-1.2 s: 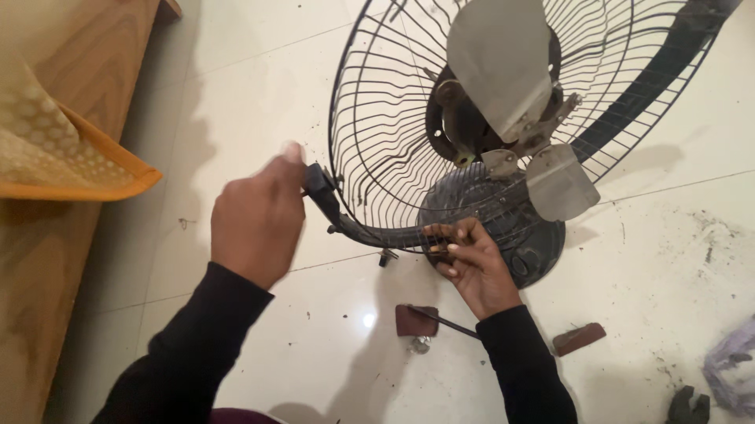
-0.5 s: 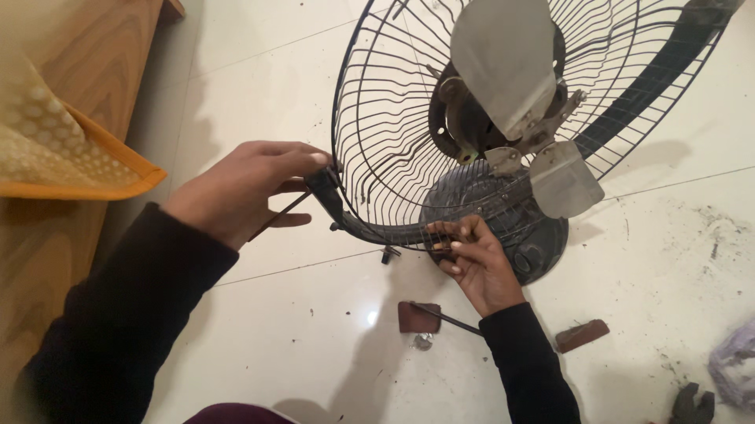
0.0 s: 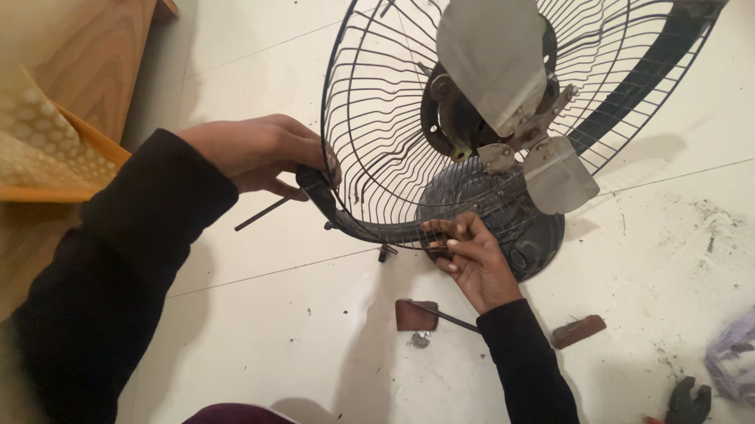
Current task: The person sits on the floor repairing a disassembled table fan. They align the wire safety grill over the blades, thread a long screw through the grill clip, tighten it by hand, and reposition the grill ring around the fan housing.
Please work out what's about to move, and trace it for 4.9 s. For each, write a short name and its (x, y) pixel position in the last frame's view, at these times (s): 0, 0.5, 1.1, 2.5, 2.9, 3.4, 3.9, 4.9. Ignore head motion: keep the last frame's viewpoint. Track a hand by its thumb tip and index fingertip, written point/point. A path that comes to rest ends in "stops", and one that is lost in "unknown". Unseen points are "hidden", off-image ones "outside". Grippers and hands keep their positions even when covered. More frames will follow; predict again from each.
black wire fan grill with motor and blades: (495, 94) (495, 96) (490, 97) (497, 103) (500, 106) (496, 107) stops
long metal screw: (278, 204) (277, 207) hidden (306, 161) (310, 152) (314, 160) (328, 171) (355, 146)
left hand: (328, 156)/(336, 177) (324, 152)/(331, 165) (319, 135)/(332, 154) (362, 112)/(361, 109) (378, 106)/(374, 84) (379, 138)/(369, 143) (352, 151)/(357, 171) (392, 116)/(376, 135)
right hand: (453, 244)/(465, 233) (454, 245)/(465, 233) (452, 248)/(465, 235) (458, 250)/(470, 240) (461, 251)/(473, 240) (460, 253)/(470, 243) (461, 260)/(469, 242) (465, 261)/(475, 251)

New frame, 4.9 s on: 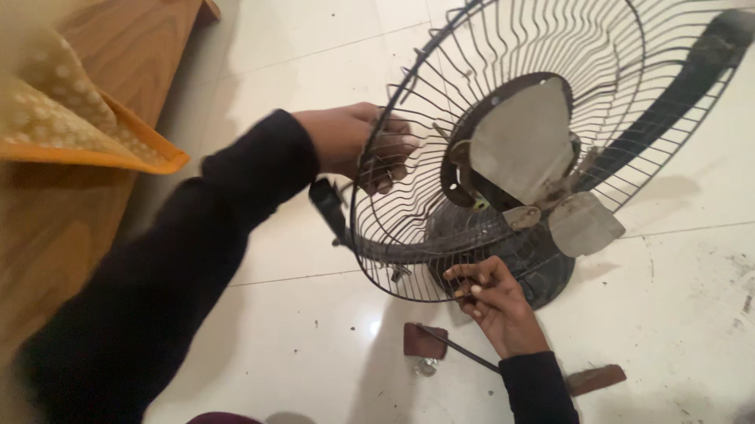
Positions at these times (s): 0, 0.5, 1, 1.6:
left hand: (416, 143)/(399, 160) (355, 69)/(348, 106) (330, 187)/(351, 222) (365, 227)/(348, 208)

